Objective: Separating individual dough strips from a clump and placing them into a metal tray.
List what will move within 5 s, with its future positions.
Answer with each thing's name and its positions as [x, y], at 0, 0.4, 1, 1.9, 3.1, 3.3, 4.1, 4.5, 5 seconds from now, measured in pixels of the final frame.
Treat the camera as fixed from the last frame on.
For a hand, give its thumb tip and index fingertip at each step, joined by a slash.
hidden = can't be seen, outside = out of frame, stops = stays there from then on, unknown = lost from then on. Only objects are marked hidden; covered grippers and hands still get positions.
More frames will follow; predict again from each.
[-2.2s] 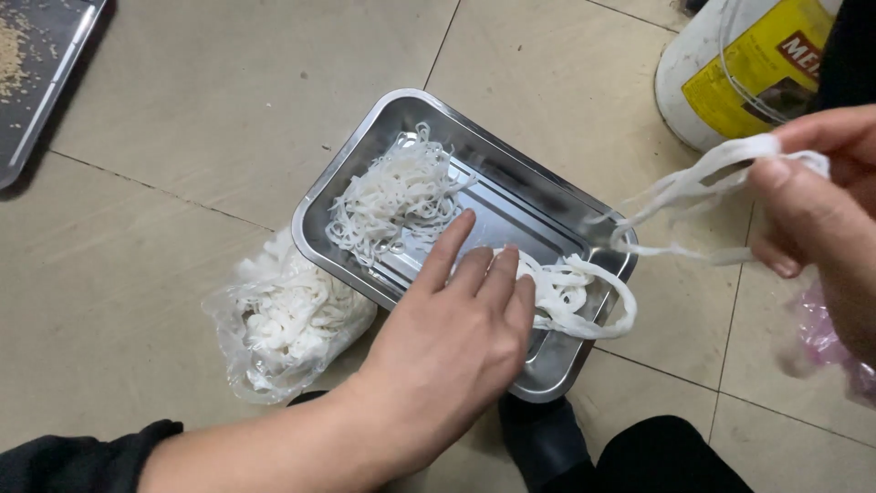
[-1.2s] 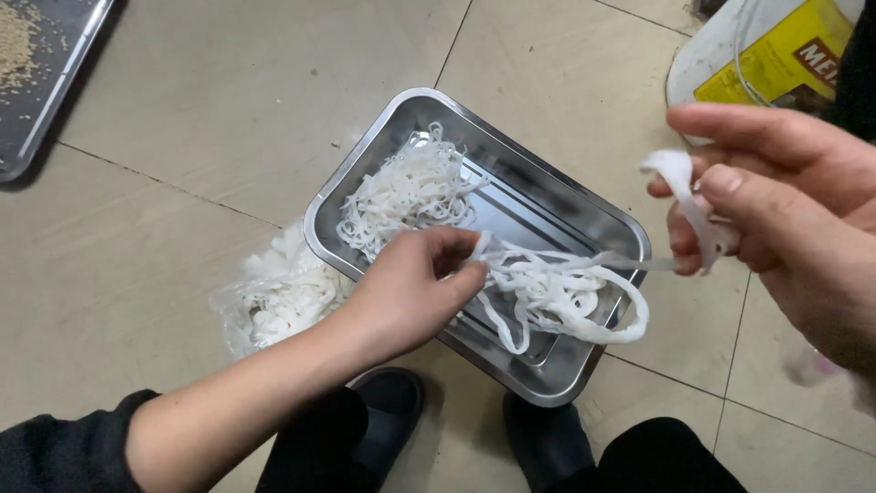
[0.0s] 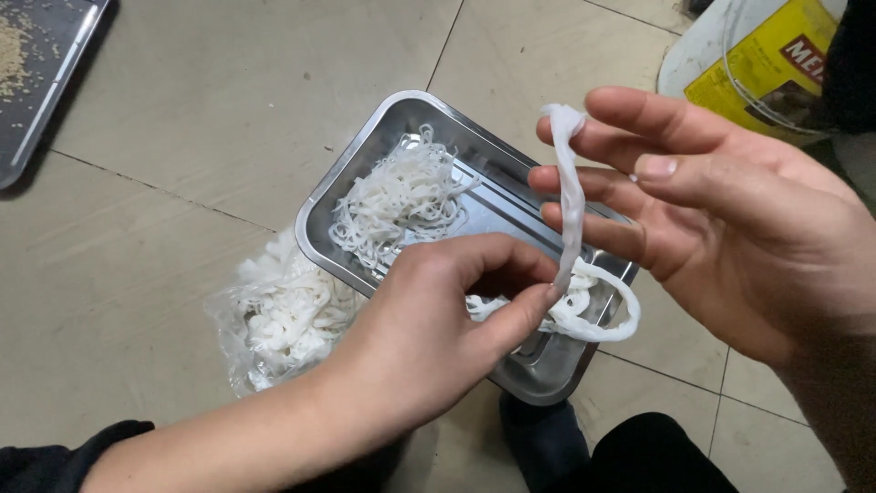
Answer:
long white dough strip: [569, 192] [529, 248] [518, 251] [594, 175] [703, 188] [711, 191] [714, 191] [663, 188] [595, 199]
left hand: [554, 289]/[553, 304] [523, 275]/[533, 264] [505, 271]/[523, 243] [336, 156]/[344, 165] [296, 14]/[264, 51] [339, 52]/[329, 70] [355, 137]/[380, 155] [503, 233]/[516, 225] [550, 280]/[564, 273]
right hand: [648, 176]/[589, 111] [559, 224]/[522, 203] [531, 277]/[507, 256] [718, 190]/[720, 181] [734, 196]/[746, 168] [739, 204]/[751, 173] [756, 211]/[772, 168] [709, 226]/[708, 180] [685, 226]/[677, 178]

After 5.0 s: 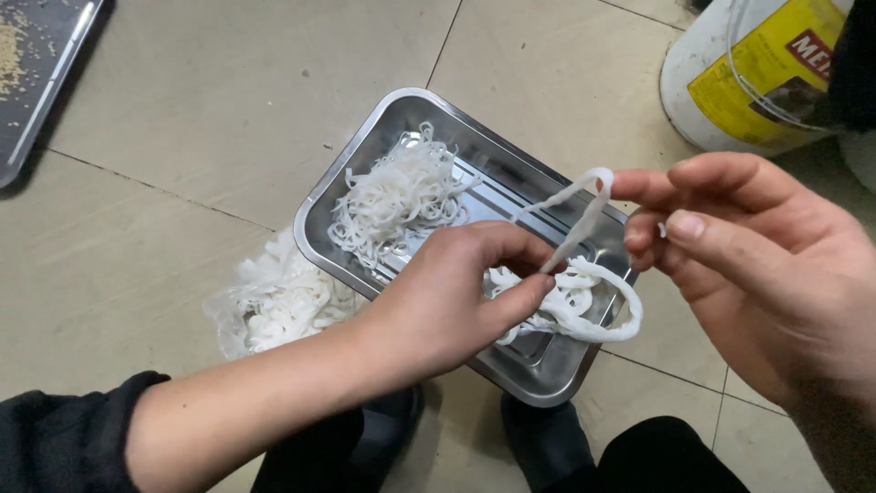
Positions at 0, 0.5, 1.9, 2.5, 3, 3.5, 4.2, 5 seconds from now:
long white dough strip: [593, 199] [543, 249] [549, 263] [519, 198] [275, 157] [378, 229] [430, 248] [459, 250]
left hand: [547, 282]/[561, 275] [530, 265]/[554, 222] [484, 274]/[489, 197] [317, 167]/[316, 113] [230, 167]/[208, 99] [343, 240]/[371, 155] [424, 265]/[421, 208] [450, 254]/[422, 208]
right hand: [685, 227]/[677, 178] [577, 274]/[573, 231] [611, 255]/[620, 261] [729, 208]/[758, 229] [852, 187]/[856, 206] unknown

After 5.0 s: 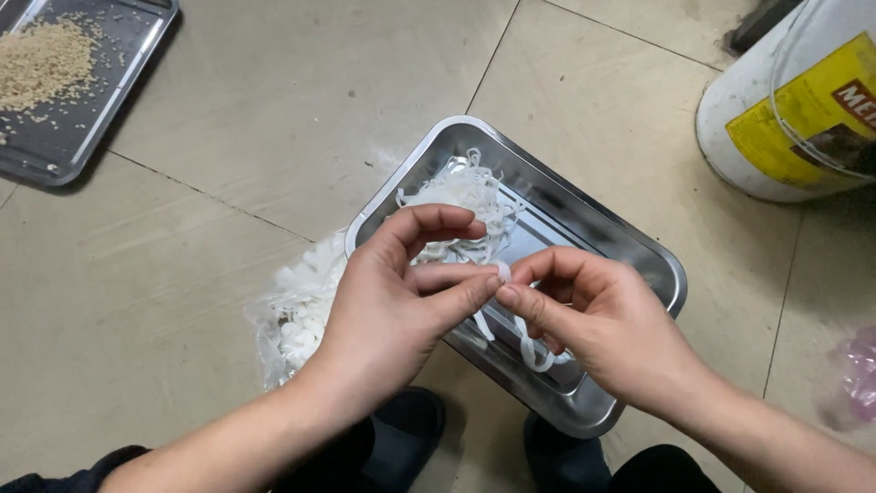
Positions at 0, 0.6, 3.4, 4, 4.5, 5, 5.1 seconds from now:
long white dough strip: [502, 274] [570, 256] [406, 175] hidden hidden hidden hidden
left hand: [496, 278]/[469, 231] [347, 228]/[353, 180] [371, 148]/[397, 92] [421, 223]/[467, 193] [420, 226]/[436, 239] [392, 239]/[432, 220] [391, 239]/[421, 228]
right hand: [503, 293]/[508, 297] [684, 275]/[687, 286] [603, 89]/[648, 83] [509, 160]/[490, 145] [523, 224]/[519, 216] [545, 293]/[547, 301] [535, 300]/[532, 292]

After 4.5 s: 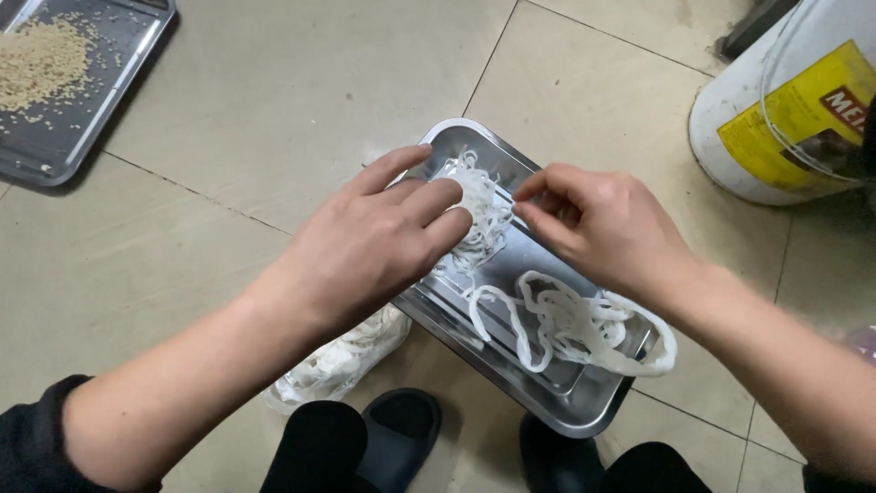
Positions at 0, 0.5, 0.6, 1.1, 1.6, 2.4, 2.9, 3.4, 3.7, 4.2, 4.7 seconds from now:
thick white dough strip: [515, 315] [515, 315] [515, 315] [515, 315] [491, 300] [527, 290] [553, 276] [539, 260] [562, 323] [589, 315] [577, 282]
left hand: [421, 215]/[437, 227] [394, 229]/[432, 211] [393, 229]/[422, 219] [388, 232]/[430, 197] [437, 232]/[439, 234] [512, 297]/[523, 294] [542, 268]/[564, 266] [511, 215]/[539, 194] [514, 267]/[554, 220] [580, 330]/[569, 343] [496, 275]/[504, 286]
right hand: [521, 215]/[517, 208] [542, 284]/[544, 292] [532, 291]/[530, 283] [495, 298]/[513, 287] [498, 305]/[506, 298] [542, 338]/[523, 297] [521, 333]/[514, 312] [531, 344]/[526, 325] [580, 341]/[545, 325] [589, 341]/[561, 315] [627, 302]/[610, 303]

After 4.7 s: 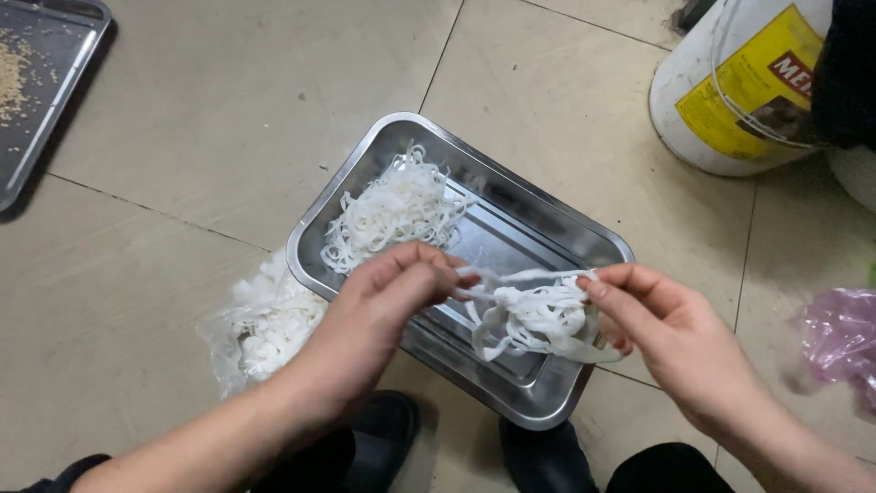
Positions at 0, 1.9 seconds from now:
thick white dough strip: [527, 277] [655, 217]
left hand: [449, 275]/[459, 285] [345, 277]/[361, 241]
right hand: [592, 289]/[576, 290] [708, 233]/[727, 201]

